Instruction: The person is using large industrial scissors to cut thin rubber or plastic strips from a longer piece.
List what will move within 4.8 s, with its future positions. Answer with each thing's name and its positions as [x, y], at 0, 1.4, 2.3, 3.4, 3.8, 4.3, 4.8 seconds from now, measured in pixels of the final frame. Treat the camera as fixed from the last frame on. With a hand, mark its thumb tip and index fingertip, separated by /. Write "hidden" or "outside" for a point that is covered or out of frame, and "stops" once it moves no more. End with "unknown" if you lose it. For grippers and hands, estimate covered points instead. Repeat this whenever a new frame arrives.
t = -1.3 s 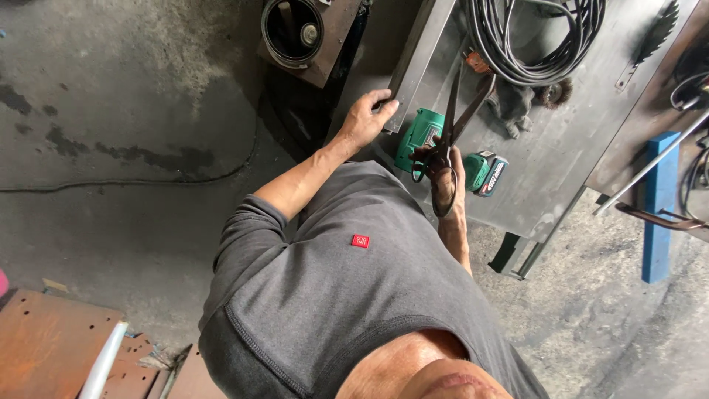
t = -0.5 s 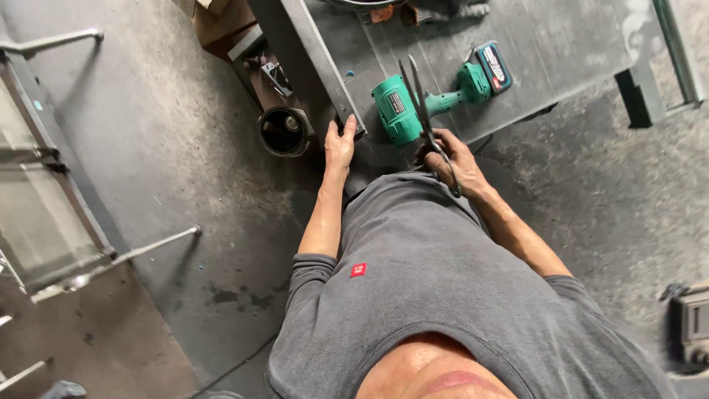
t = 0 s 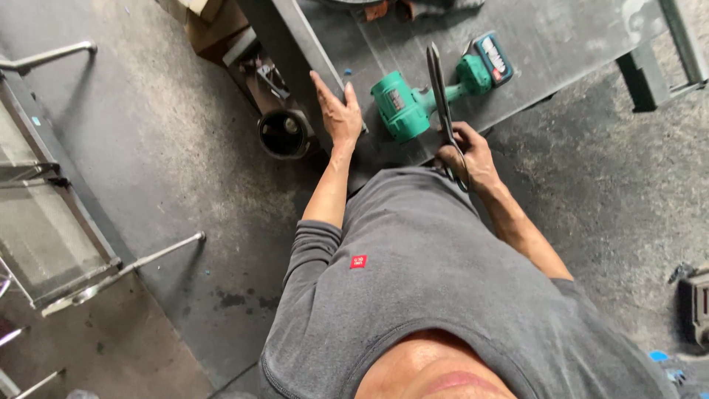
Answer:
large black industrial scissors: [445, 116] [373, 89] [363, 100] [371, 110] [366, 113] [372, 107] [373, 110]
left hand: [349, 82]/[310, 69] [351, 76]/[310, 64] [360, 113]/[366, 100] [355, 116]/[362, 97] [356, 108]/[364, 100] stops
right hand: [439, 145]/[440, 130] [370, 121]/[368, 95] [372, 133]/[365, 112] [379, 147]/[379, 115] [379, 150]/[374, 108] [383, 145]/[383, 113] [386, 147]/[384, 112]

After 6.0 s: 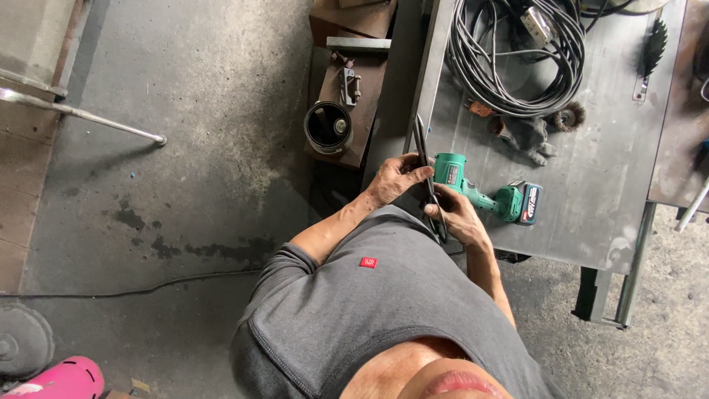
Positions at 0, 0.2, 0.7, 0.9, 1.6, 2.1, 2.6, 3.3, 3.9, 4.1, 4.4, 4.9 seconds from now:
large black industrial scissors: [428, 177] [426, 179] [428, 182] [429, 186] [432, 188] [429, 187] [429, 188] [420, 187] stops
left hand: [428, 172]/[433, 165] [428, 173]/[432, 166] [423, 173]/[432, 161] [416, 169]/[425, 162] [411, 166]/[419, 161] [411, 157]/[428, 159] [402, 151]/[417, 149] [396, 156]/[412, 150] [403, 155]/[417, 151] stops
right hand: [424, 210]/[426, 185] [424, 210]/[426, 184] [430, 213]/[424, 192] [441, 213]/[428, 187] [436, 211]/[421, 194] [434, 217]/[417, 196] [434, 220]/[417, 193] [424, 220]/[412, 197] [420, 214]/[413, 198] stops

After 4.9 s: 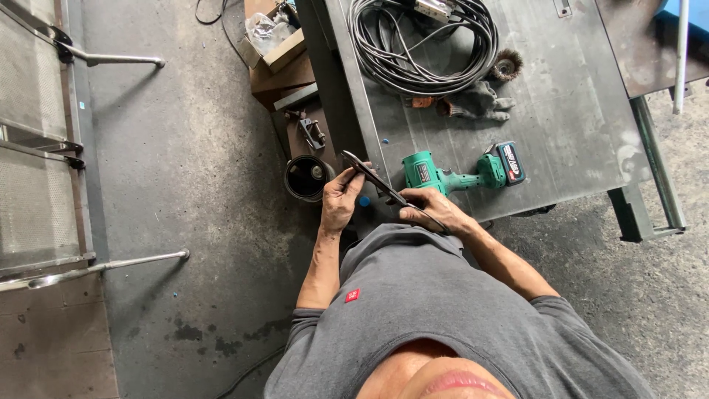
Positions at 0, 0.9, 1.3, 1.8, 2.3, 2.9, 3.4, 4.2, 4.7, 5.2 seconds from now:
large black industrial scissors: [389, 191] [390, 192] [389, 191] [395, 192] [392, 193] [385, 188] [395, 182] [402, 180] [393, 184] [398, 186]
left hand: [361, 176]/[368, 166] [368, 182]/[370, 169] [378, 191]/[381, 176] [391, 196]/[390, 181] [388, 189]/[389, 184] [377, 183]/[382, 179] [383, 183]/[386, 177] [378, 181]/[385, 177] [380, 188]/[383, 179] [388, 187]/[394, 181]
right hand: [397, 216]/[395, 205] [397, 218]/[392, 202] [396, 218]/[392, 201] [393, 217]/[394, 200] [391, 224]/[392, 193] [391, 224]/[388, 186] [401, 215]/[398, 190] [412, 197]/[399, 189] [400, 217]/[394, 189] [398, 220]/[394, 194]

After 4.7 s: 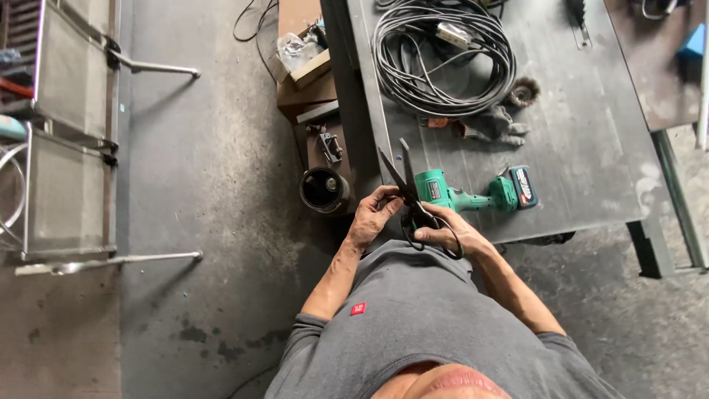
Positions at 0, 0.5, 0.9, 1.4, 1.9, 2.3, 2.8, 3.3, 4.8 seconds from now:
large black industrial scissors: [412, 201] [417, 203] [409, 202] [422, 215] [428, 216] [453, 207] [455, 197] [463, 196] [447, 189]
left hand: [400, 204]/[403, 195] [408, 204]/[413, 198] [408, 210]/[412, 198] [414, 214]/[422, 205] [409, 214]/[417, 209] [403, 220]/[409, 222] [398, 218]/[407, 219] [410, 221]/[417, 225] [404, 200]/[417, 197]
right hand: [417, 233]/[413, 206] [414, 236]/[413, 211] [410, 231]/[415, 201] [416, 244]/[412, 218] [420, 240]/[418, 213] [442, 227]/[434, 201] [457, 230]/[435, 189] [455, 223]/[441, 189] [450, 223]/[436, 191]

